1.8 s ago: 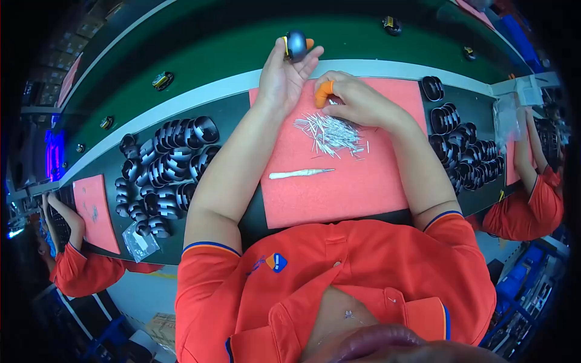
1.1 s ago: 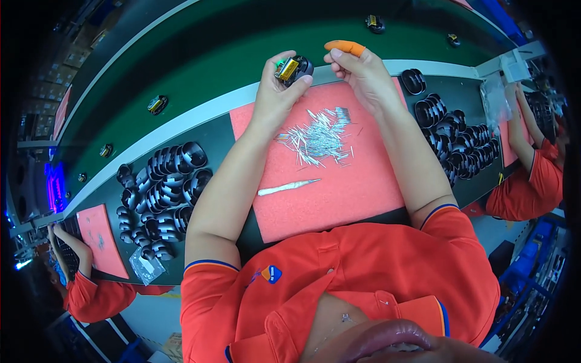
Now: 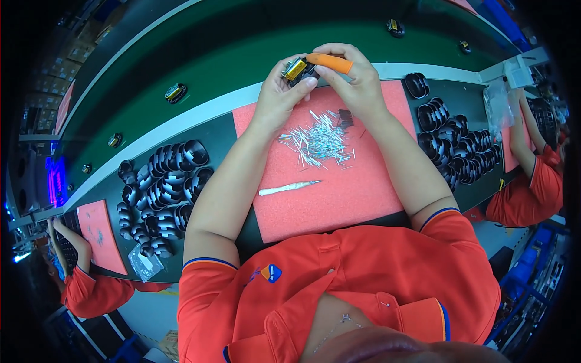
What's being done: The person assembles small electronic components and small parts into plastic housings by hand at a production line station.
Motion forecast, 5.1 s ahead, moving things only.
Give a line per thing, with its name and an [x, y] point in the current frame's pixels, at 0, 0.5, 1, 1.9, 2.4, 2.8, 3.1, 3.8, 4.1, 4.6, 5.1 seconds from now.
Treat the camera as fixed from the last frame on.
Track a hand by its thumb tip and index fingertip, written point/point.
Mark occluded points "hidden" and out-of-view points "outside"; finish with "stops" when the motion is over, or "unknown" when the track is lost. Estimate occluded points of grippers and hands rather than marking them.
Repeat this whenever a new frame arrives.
black earbud case body with yellow battery: [298, 71] [278, 75] [283, 56] [313, 37] stops
black earbud case body with yellow battery: [176, 93] [176, 93] [176, 93] [220, 62] [311, 74] [281, 77] [257, 79] [274, 71] [280, 70] [290, 75] [258, 76]
dark gray plastic case lid: hidden hidden hidden hidden [421, 81] [420, 66] [359, 47] [304, 52] [308, 55] [310, 61] [281, 58]
left hand: [316, 80]/[306, 59] [313, 77]/[299, 56] [317, 56]/[288, 44] [216, 65]/[209, 53] [279, 66]/[283, 59] [276, 65]/[279, 55] [265, 64]/[273, 53] [288, 66]/[289, 55] [291, 67]/[292, 57] [291, 63]/[294, 53] [259, 57]/[275, 53]
right hand: [321, 70]/[317, 57] [316, 73]/[310, 59] [352, 48]/[352, 31] [370, 38]/[360, 28] [416, 76]/[423, 83] [414, 65]/[427, 65] [369, 41]/[362, 37] [308, 63]/[314, 43] [311, 66]/[318, 45] [318, 62]/[317, 50] [316, 113]/[315, 103]

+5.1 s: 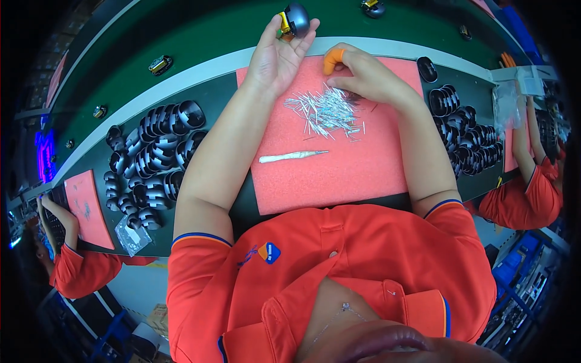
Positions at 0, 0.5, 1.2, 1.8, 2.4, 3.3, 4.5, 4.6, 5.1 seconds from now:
black earbud case body with yellow battery: [293, 21] [301, 25] [332, 33] [330, 31] [316, 32] [297, 4] outside stops
black earbud case body with yellow battery: [161, 64] [161, 64] [161, 64] [161, 64] [161, 64] [161, 64] [292, 32] [294, 34] [299, 35]
dark gray plastic case lid: [300, 19] [307, 25] [341, 34] hidden hidden hidden [308, 3] stops
dark gray plastic case lid: [427, 69] [427, 69] [427, 69] [427, 69] [427, 69] [427, 69] [320, 25] stops
left hand: [277, 15]/[294, 14] [277, 16]/[303, 14] [339, 49]/[320, 22] [338, 48]/[325, 25] [335, 45]/[320, 22] [305, 9]/outside [283, 26]/[289, 18] [288, 28]/[293, 21] [297, 29]/[301, 24]
right hand: [331, 80]/[331, 70] [328, 69]/[329, 61] [351, 29]/[346, 21] [343, 37]/[342, 25] [338, 38]/[334, 25] [445, 40]/[439, 38] [335, 21]/[326, 15] [328, 23]/[327, 11] [321, 32]/[329, 14]

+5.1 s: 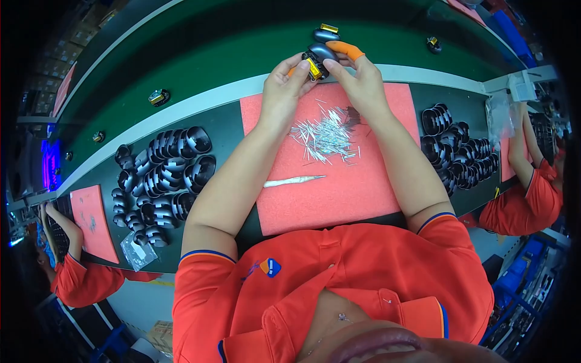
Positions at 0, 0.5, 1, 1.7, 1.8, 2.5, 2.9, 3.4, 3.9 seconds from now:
black earbud case body with yellow battery: [314, 66] [315, 67] [317, 66] [326, 65] [327, 65] [295, 51] [308, 66] [325, 70] [319, 70]
dark gray plastic case lid: [323, 54] [324, 55] [321, 61] [325, 62] [327, 62] [296, 48] [310, 66] hidden hidden
left hand: [304, 61]/[307, 55] [305, 61]/[308, 56] [304, 59]/[309, 52] [307, 63]/[309, 55] [308, 63]/[310, 55] [272, 49]/[285, 50] [286, 52]/[302, 53] [334, 83]/[322, 61] [329, 81]/[319, 62]
right hand: [326, 63]/[332, 46] [325, 65]/[334, 47] [323, 68]/[329, 56] [326, 70]/[335, 54] [326, 71]/[335, 57] [328, 100]/[328, 94] [344, 69]/[340, 67] [338, 70]/[336, 64] [337, 70]/[334, 58]

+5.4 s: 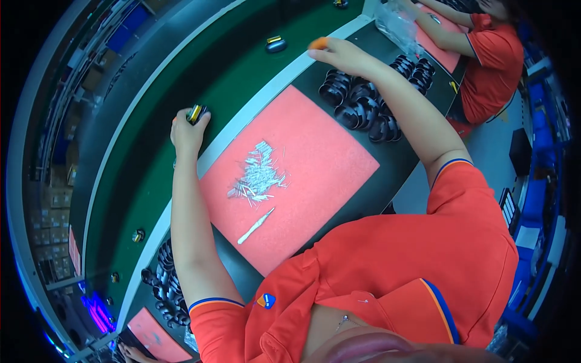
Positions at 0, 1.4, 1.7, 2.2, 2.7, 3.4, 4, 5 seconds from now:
black earbud case body with yellow battery: [196, 114] [260, 48] stops
black earbud case body with yellow battery: hidden [194, 140] [188, 148] [186, 148] [171, 154] [183, 154] [179, 154] [172, 161]
dark gray plastic case lid: hidden [183, 128] [183, 135] [183, 145] [159, 163] [183, 154] hidden hidden
left hand: [207, 115]/[191, 113] [214, 131]/[213, 122] [217, 133]/[216, 126] [217, 132]/[217, 124] [188, 137]/[193, 128] [216, 133]/[221, 124] [234, 135]/[222, 125] [234, 134]/[220, 124]
right hand: [308, 55]/[310, 48] [227, 112]/[224, 95] unknown

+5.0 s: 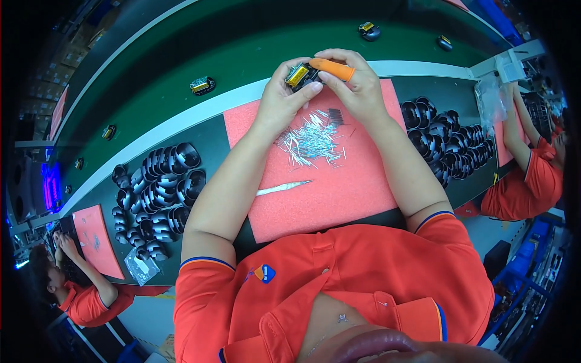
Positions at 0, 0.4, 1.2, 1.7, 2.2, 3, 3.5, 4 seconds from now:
black earbud case body with yellow battery: [300, 76] [301, 76] [314, 78] [332, 33] [321, 31] stops
black earbud case body with yellow battery: [202, 85] [202, 85] [202, 85] [202, 85] [263, 66] [300, 75] [309, 79] [307, 77]
dark gray plastic case lid: hidden hidden hidden [341, 38] [324, 34] stops
dark gray plastic case lid: hidden hidden hidden hidden [430, 94] [314, 62] stops
left hand: [323, 85]/[309, 64] [322, 85]/[308, 62] [309, 79]/[291, 60] [297, 45]/[280, 26] [250, 58]/[253, 46] [292, 73]/[289, 62] [301, 77]/[298, 66] [301, 77]/[297, 68]
right hand: [324, 74]/[320, 61] [326, 75]/[321, 61] [313, 78]/[308, 59] [429, 88]/[429, 82] [434, 93]/[441, 88] [323, 69]/[323, 52] [317, 73]/[320, 54] [315, 77]/[327, 56]

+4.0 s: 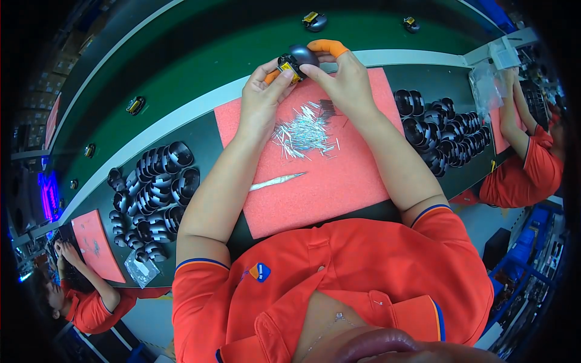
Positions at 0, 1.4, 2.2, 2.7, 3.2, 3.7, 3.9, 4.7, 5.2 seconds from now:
black earbud case body with yellow battery: [290, 68] [278, 68] [290, 75] [289, 74] [287, 74] [281, 76] [278, 72] [283, 30] [283, 30]
black earbud case body with yellow battery: [135, 105] [135, 105] [135, 105] [135, 105] [135, 105] [135, 105] [135, 105] [182, 63] [214, 42]
dark gray plastic case lid: [302, 57] [288, 67] hidden hidden hidden hidden hidden [285, 33] [285, 33]
left hand: [289, 70]/[286, 60] [280, 64]/[284, 54] [310, 85]/[298, 60] [311, 83]/[299, 60] [310, 85]/[298, 62] [303, 81]/[289, 59] [300, 76]/[284, 57] [229, 30]/[222, 21] [215, 47]/[209, 34]
right hand: [303, 69]/[315, 47] [325, 68]/[322, 61] [313, 72]/[312, 66] [311, 71]/[307, 66] [313, 73]/[306, 60] [306, 77]/[299, 63] [306, 74]/[298, 57] [434, 89]/[435, 88] [417, 84]/[427, 79]

